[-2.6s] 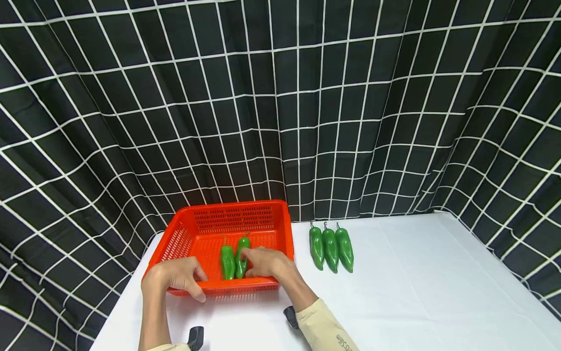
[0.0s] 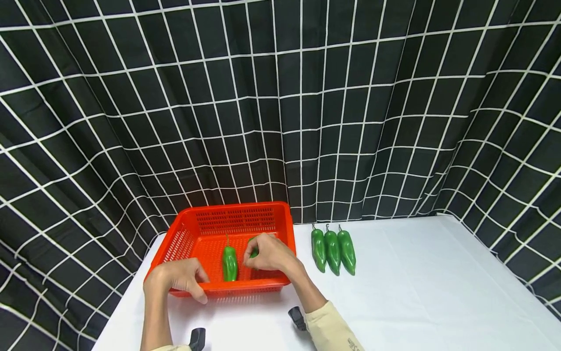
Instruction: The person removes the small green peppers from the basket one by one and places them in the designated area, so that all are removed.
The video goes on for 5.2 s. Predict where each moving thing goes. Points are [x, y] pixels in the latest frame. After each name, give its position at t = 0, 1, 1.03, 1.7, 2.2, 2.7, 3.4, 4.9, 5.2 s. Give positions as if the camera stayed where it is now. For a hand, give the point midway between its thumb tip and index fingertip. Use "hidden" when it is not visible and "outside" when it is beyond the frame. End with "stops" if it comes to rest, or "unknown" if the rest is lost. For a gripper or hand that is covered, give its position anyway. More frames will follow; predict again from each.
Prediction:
small green pepper: [254, 253] [290, 229] [293, 229] [339, 212] [356, 217] [359, 224] [359, 247] stops
left hand: [209, 300] [202, 298] [202, 298] [204, 302] [205, 302] [204, 302] [209, 301] [220, 293] [218, 298]
right hand: [252, 265] [306, 231] [309, 230] [351, 217] [368, 221] [374, 230] [373, 253] [340, 223] [301, 224]

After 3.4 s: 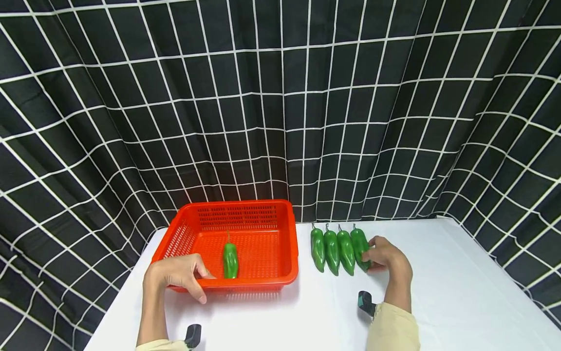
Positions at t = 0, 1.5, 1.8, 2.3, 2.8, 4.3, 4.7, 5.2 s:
small green pepper: [231, 261] [231, 261] [231, 261] [231, 261] [231, 261] [239, 257] stops
left hand: [208, 298] [219, 291] [217, 296] [215, 298] [209, 297] [205, 295] [207, 296] [214, 298]
right hand: [373, 254] [341, 223] [302, 223] [260, 242] [241, 260] [249, 276] [254, 272] [254, 265]

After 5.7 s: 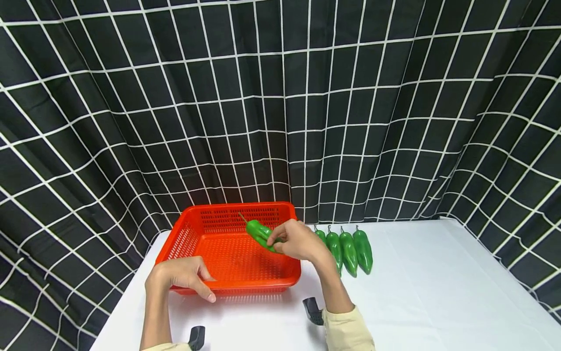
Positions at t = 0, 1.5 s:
small green pepper: [264, 237] [382, 249]
right hand: [278, 249] [397, 254]

